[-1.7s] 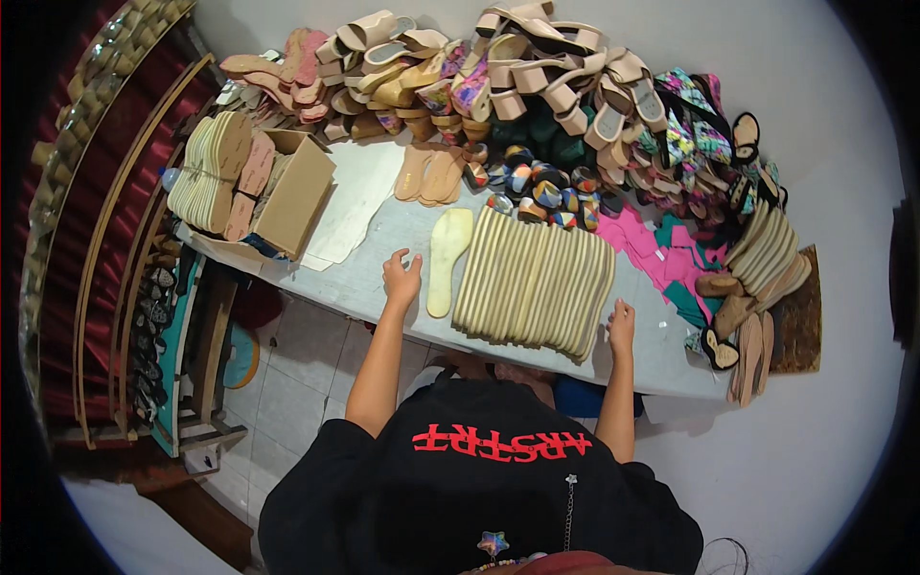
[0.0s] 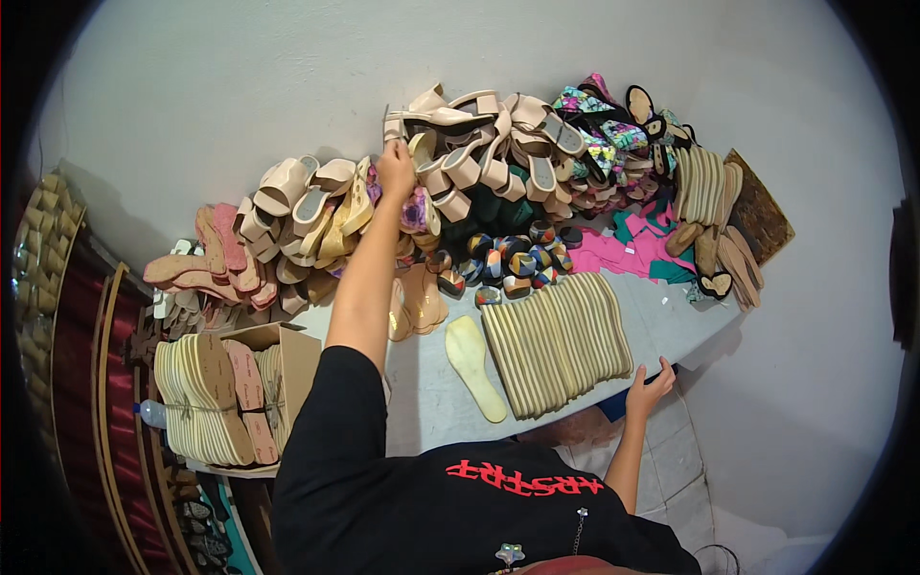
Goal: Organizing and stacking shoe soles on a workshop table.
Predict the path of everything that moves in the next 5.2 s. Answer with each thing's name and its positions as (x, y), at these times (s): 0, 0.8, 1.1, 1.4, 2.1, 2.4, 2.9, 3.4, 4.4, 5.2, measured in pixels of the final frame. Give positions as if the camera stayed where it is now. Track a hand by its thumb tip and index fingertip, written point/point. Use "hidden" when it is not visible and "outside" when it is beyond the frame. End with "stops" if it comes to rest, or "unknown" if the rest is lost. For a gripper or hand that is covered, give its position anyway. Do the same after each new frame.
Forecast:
gray tying string: (388, 124) (594, 202) (588, 274) (570, 342) (554, 354) (553, 355) (564, 359) stops
left hand: (403, 144)/(402, 144) (501, 158)/(490, 170) (431, 268)/(427, 279) (433, 370)/(431, 375) (419, 383)/(416, 382) (420, 385)/(417, 380) (445, 342)/(426, 343) (483, 374)/(468, 362) (468, 351)/(439, 356) (517, 337)/(495, 336)
right hand: (644, 368)/(664, 357) (600, 192)/(591, 210) (645, 250)/(644, 259) (636, 300)/(638, 305) (642, 310)/(643, 311) (644, 308)/(645, 308) (632, 298)/(635, 284) (612, 330)/(610, 317) (607, 308)/(618, 295) (585, 314)/(593, 311)

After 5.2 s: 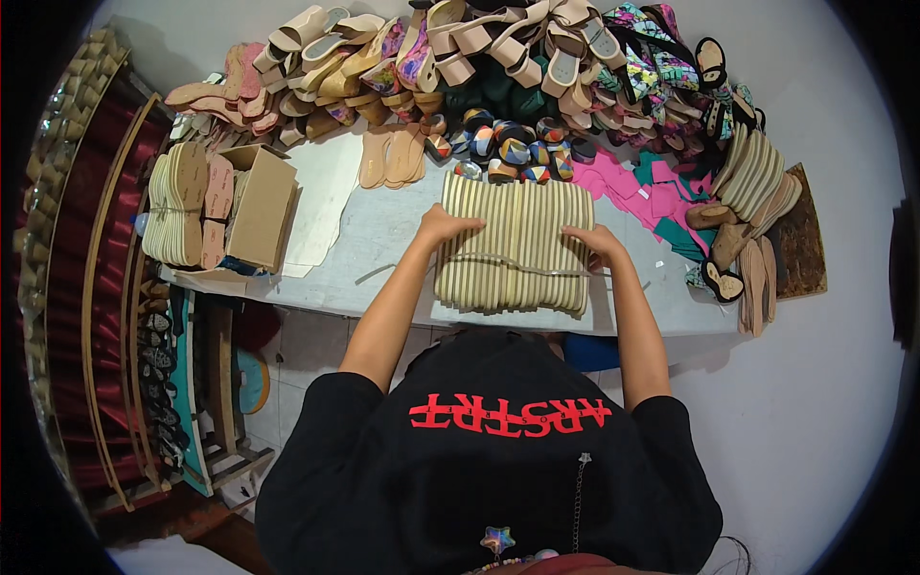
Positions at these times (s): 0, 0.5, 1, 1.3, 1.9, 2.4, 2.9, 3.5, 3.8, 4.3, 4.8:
gray tying string: (509, 263) (509, 263) (509, 263) (509, 263) (509, 263) (509, 263) (509, 263) (427, 281) (427, 262) (459, 258) (479, 265)
stack of cream shoe soles: (516, 244) (517, 221) (527, 153) (536, 153) (526, 256) stops
left hand: (480, 224)/(463, 218) (479, 216)/(443, 196) (483, 175)/(436, 136) (493, 164)/(435, 127) (490, 246)/(445, 226) (470, 239)/(450, 230) (446, 264)/(446, 244) (429, 287)/(447, 243) (426, 262)/(442, 235) (463, 249)/(461, 247) (477, 263)/(484, 255)
right hand: (564, 231)/(578, 237) (564, 227)/(579, 210) (576, 190)/(605, 166) (601, 180)/(630, 159) (578, 263)/(601, 245) (575, 260)/(601, 246) (573, 256)/(611, 245) (574, 260)/(607, 249) (571, 261)/(606, 249) (570, 262)/(606, 249) (605, 271)/(603, 256)

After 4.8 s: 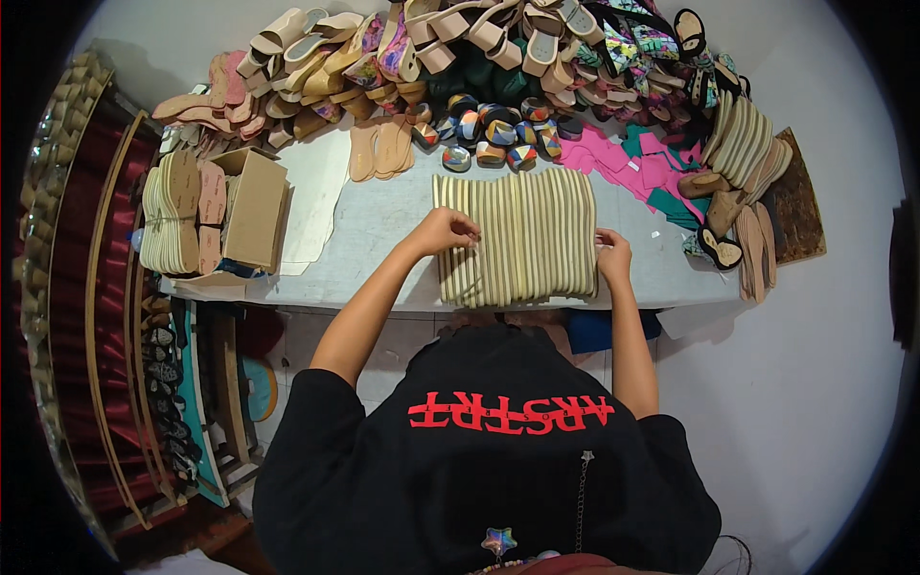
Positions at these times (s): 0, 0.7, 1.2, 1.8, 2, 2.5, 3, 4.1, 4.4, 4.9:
gray tying string: (473, 244) (495, 207) (496, 206) (498, 203) (496, 201) (496, 197) (489, 209) (520, 184) stops
left hand: (472, 245)/(478, 236) (481, 236)/(480, 232) (483, 234)/(480, 232) (482, 231)/(478, 230) (478, 228)/(475, 227) (476, 217)/(471, 220) (473, 210)/(469, 215) (518, 195)/(513, 198) (524, 196)/(518, 200) (518, 200)/(511, 204)
right hand: (601, 245)/(598, 230) (594, 246)/(596, 247) (603, 235)/(607, 241) (606, 229)/(601, 232) (597, 227)/(599, 245) (589, 234)/(606, 245) (593, 233)/(609, 237) (598, 228)/(578, 209) (588, 213)/(581, 204) (599, 212)/(593, 210)

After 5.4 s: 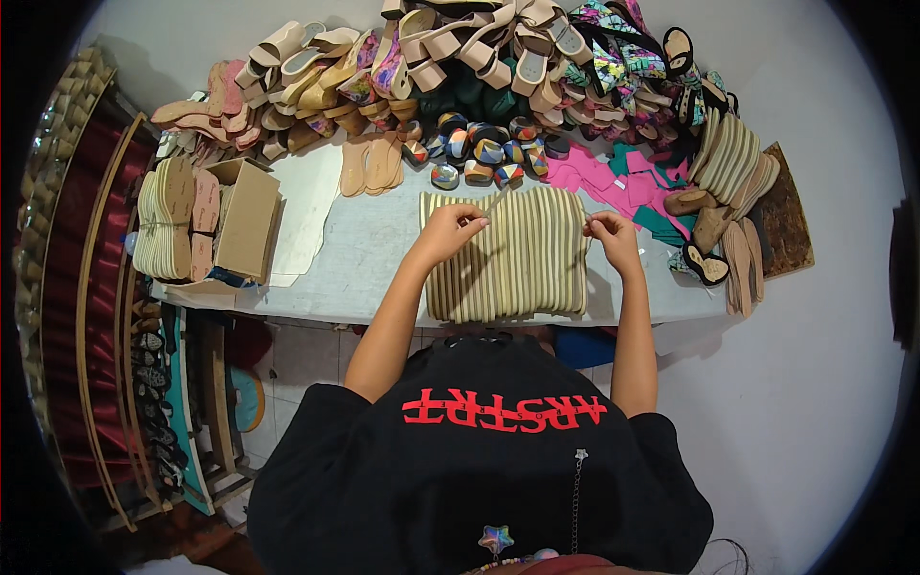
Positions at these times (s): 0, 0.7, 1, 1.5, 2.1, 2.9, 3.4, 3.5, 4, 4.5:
gray tying string: (493, 206) (490, 197) (488, 193) (501, 214) (513, 224) (511, 237) (509, 239) (508, 239) (510, 236) (504, 254)
left hand: (487, 223)/(480, 226) (487, 211)/(482, 213) (484, 211)/(480, 214) (489, 227)/(488, 229) (501, 234)/(503, 232) (504, 242)/(504, 240) (507, 237)/(503, 241) (507, 238)/(503, 241) (508, 242)/(505, 239) (492, 264)/(491, 260)
right hand: (593, 223)/(587, 221) (578, 224)/(575, 222) (573, 224)/(570, 224) (565, 223)/(563, 222) (527, 232)/(524, 227) (512, 242)/(512, 236) (512, 248)/(513, 243) (510, 249)/(513, 243) (511, 239)/(509, 232) (525, 239)/(523, 230)

